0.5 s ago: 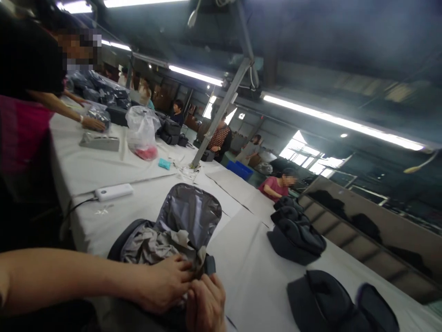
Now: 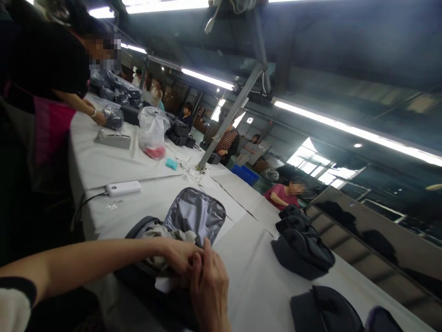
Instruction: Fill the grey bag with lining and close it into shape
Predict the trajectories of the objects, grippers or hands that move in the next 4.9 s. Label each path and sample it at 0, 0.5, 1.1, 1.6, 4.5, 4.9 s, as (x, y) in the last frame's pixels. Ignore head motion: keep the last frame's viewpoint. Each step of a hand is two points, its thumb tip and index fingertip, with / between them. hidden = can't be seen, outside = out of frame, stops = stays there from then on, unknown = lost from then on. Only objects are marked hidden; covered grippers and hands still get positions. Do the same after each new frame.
dark grey zippered bag: (169, 263) (171, 266) (174, 265) (170, 260) (184, 310) outside
crumpled paper stuffing: (168, 247) (173, 254) (175, 255) (170, 263) hidden hidden
left hand: (200, 271)/(197, 271) (167, 279)/(178, 258) (182, 287)/(196, 246) (182, 288)/(193, 261) (167, 319)/(184, 286) (164, 313)/(180, 284)
right hand: (198, 260)/(204, 240) (190, 267)/(191, 268) (200, 271)/(198, 274) (214, 225)/(231, 222) unknown

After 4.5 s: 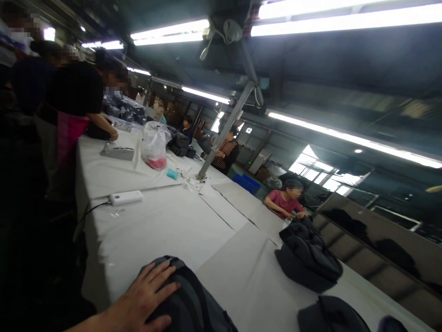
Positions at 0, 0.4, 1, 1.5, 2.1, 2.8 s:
dark grey zippered bag: (181, 309) outside outside outside outside outside
left hand: (165, 317)/(181, 285) (162, 313)/(177, 285) (159, 286)/(165, 276) outside outside (183, 298)/(189, 287)

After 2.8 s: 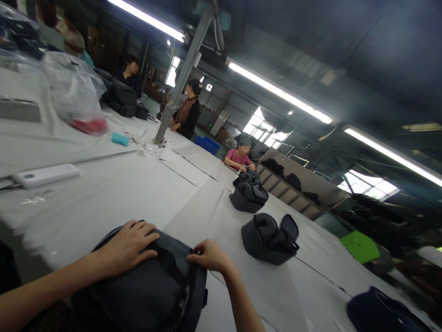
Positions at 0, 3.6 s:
dark grey zippered bag: (142, 281) (150, 265)
left hand: (154, 250)/(160, 240) (188, 282)/(206, 273)

